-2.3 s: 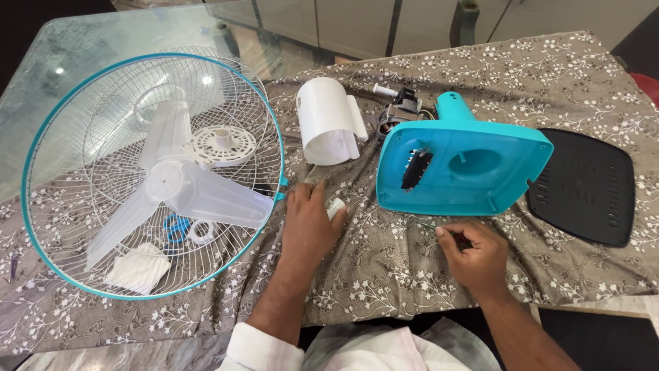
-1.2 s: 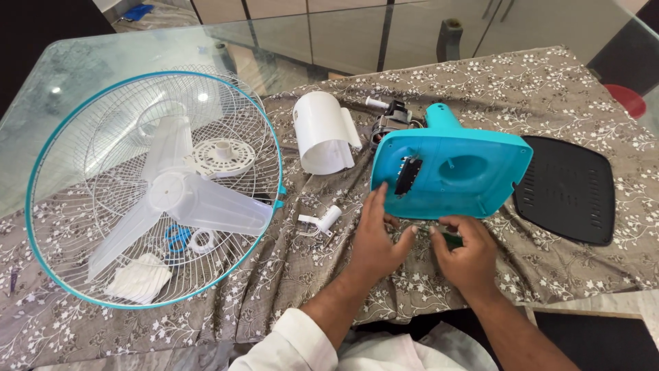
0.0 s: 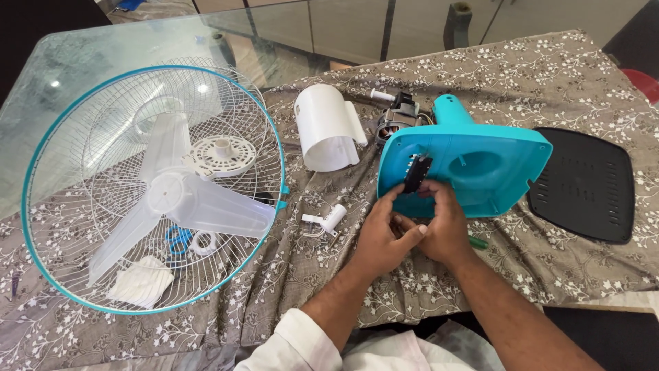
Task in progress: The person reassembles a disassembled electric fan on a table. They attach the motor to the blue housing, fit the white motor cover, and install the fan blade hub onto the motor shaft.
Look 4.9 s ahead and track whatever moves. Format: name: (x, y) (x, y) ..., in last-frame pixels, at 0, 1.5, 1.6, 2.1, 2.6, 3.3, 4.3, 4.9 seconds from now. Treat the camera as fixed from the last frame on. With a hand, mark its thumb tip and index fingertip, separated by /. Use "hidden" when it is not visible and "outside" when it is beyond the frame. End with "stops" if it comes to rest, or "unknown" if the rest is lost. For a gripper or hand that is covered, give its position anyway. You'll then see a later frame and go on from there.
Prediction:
black push-button switch block: (416, 173) (420, 167) (422, 169) (421, 167) (422, 170) (424, 176) (423, 179) (434, 231)
left hand: (422, 229)/(399, 186) (407, 218)/(386, 182) (408, 218)/(387, 182) (409, 218)/(386, 182) (409, 220)/(388, 182) (410, 221)/(387, 183) (410, 220)/(388, 182) (414, 227)/(396, 202)
right hand: (398, 218)/(425, 184) (406, 166)/(429, 150) (407, 169)/(431, 152) (412, 172)/(436, 155) (415, 170)/(436, 158) (413, 185)/(434, 169) (412, 186)/(424, 183) (428, 246)/(436, 231)

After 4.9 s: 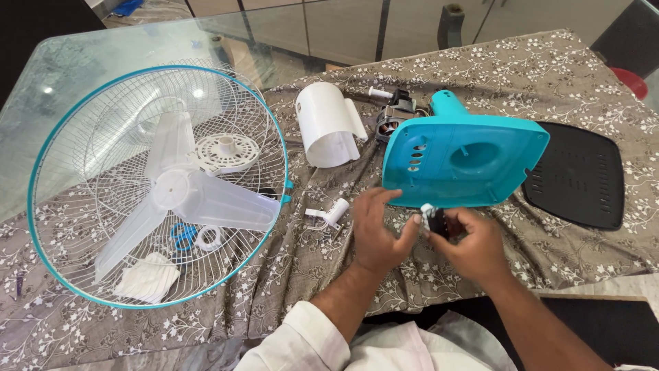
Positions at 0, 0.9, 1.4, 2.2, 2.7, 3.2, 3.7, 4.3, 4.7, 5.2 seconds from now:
black push-button switch block: (433, 220) (425, 229) (427, 229) (429, 241) (430, 243) (429, 244) (428, 245) (428, 245) (412, 233) (341, 220)
left hand: (415, 216)/(397, 191) (409, 207)/(412, 213) (425, 231)/(418, 210) (426, 239)/(425, 220) (428, 241)/(429, 220) (427, 240)/(429, 220) (426, 240)/(428, 221) (424, 241)/(426, 222) (408, 224)/(415, 207) (338, 226)/(335, 206)
right hand: (428, 235)/(436, 220) (427, 252)/(432, 229) (432, 253)/(434, 235) (444, 239)/(438, 242) (443, 241)/(440, 246) (444, 243)/(440, 248) (440, 250)/(440, 253) (442, 255)/(439, 255) (438, 251)/(434, 248) (441, 248)/(438, 242)

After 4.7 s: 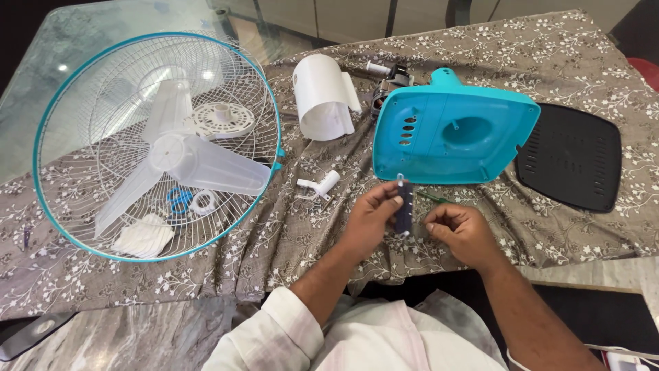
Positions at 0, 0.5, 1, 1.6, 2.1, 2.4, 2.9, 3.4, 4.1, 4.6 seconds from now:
teal fan base with stand column: (453, 130) (453, 130) (453, 130) (453, 130) (453, 130) (453, 130) (453, 130) (458, 132) (490, 140) (494, 131)
black push-button switch block: (403, 207) (331, 188) (291, 218) stops
black base cover plate: (568, 158) (568, 158) (568, 158) (568, 158) (568, 158) (571, 158) (586, 156) stops
left hand: (400, 199)/(409, 183) (329, 196)/(327, 176) (298, 222)/(288, 205) (350, 228)/(345, 213) (400, 241)/(406, 218) (404, 241)/(406, 221) (397, 224)/(396, 207) (393, 181)/(361, 147) (413, 239)/(413, 180) (423, 245)/(427, 196)
right hand: (430, 228)/(426, 225) (432, 225)/(429, 220) (433, 226)/(432, 220) (433, 217)/(436, 210) (518, 185)/(532, 179) (520, 191)/(534, 181) (547, 192)/(551, 186) (474, 179)/(521, 157) (498, 178)/(537, 166) (428, 187)/(448, 180)

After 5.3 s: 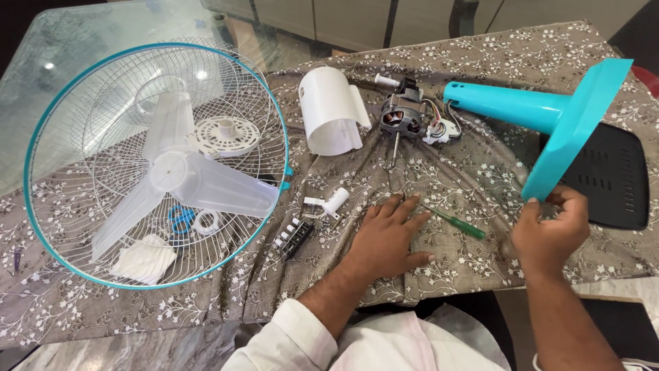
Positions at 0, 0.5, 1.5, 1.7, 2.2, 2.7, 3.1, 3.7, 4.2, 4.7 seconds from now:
teal fan base with stand column: (556, 118) (502, 147) (477, 149) (472, 145) (461, 95) (440, 115) (460, 121) (518, 129) (542, 127) (625, 142)
left hand: (429, 261)/(426, 212) (429, 255)/(413, 192) (424, 230)/(390, 173) (423, 214)/(381, 160) (436, 209)/(390, 155) (438, 247)/(414, 192) (434, 251)/(432, 198) (440, 265)/(456, 223) (431, 243)/(431, 213) (431, 244)/(429, 214)
right hand: (534, 199)/(545, 199) (430, 219)/(435, 183) (483, 203)/(506, 192) (482, 202)/(526, 185) (471, 211)/(527, 177) (463, 214)/(519, 182) (452, 217)/(499, 178) (469, 196)/(527, 172) (489, 192)/(498, 185) (617, 219)/outside

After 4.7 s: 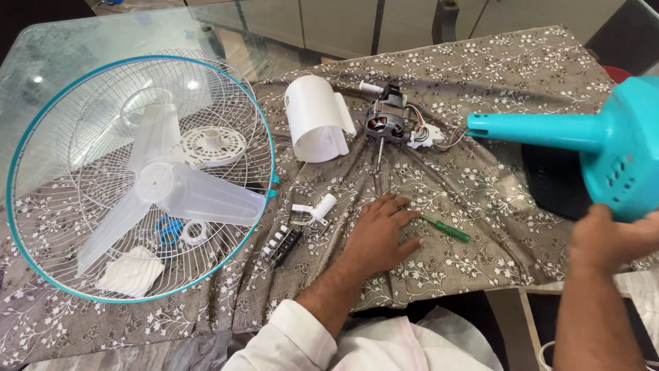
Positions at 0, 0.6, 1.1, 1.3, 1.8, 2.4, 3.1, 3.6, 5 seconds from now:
teal fan base with stand column: (602, 139) (591, 151) (584, 149) (585, 150) (584, 147) (611, 150) (619, 149) (609, 163) (601, 156)
left hand: (420, 244)/(417, 214) (419, 245)/(418, 215) (419, 243)/(418, 214) (418, 243)/(417, 213) (422, 242)/(420, 214) (449, 175)/(454, 132) (457, 162)/(456, 150) (471, 170)/(452, 137) (452, 154)/(456, 156)
right hand: (599, 213)/(639, 202) (605, 217)/(639, 218) (538, 212)/(609, 203) (492, 214)/(531, 197) (503, 148)/(497, 147) (536, 156)/(516, 152) (518, 156)/(521, 150) (501, 161)/(505, 156) (499, 160)/(508, 152)

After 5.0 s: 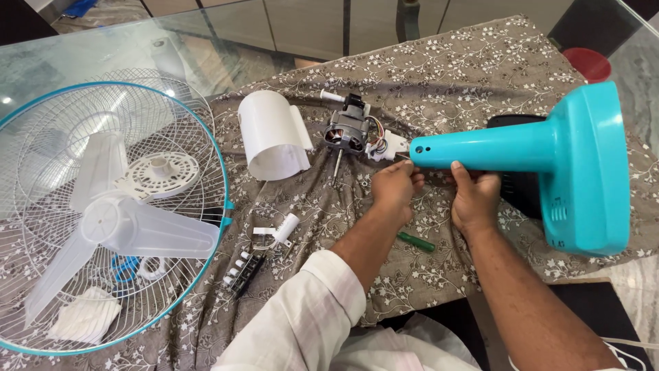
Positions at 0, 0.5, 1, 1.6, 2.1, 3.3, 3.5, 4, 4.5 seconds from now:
teal fan base with stand column: (551, 157) (549, 154) (550, 154) (559, 151) (557, 152) (534, 147) (532, 148) stops
left hand: (410, 161)/(414, 162) (404, 159)/(405, 162) (393, 159)/(390, 165) (385, 149)/(385, 153) (395, 157)/(391, 160) (387, 149)/(387, 153) stops
right hand: (455, 164)/(464, 156) (451, 164)/(457, 157) (451, 163)/(455, 159) (459, 161)/(463, 153) (454, 159)/(459, 154) (435, 152)/(442, 148) (433, 154)/(444, 148) (430, 149)/(442, 149) (431, 150)/(441, 154)

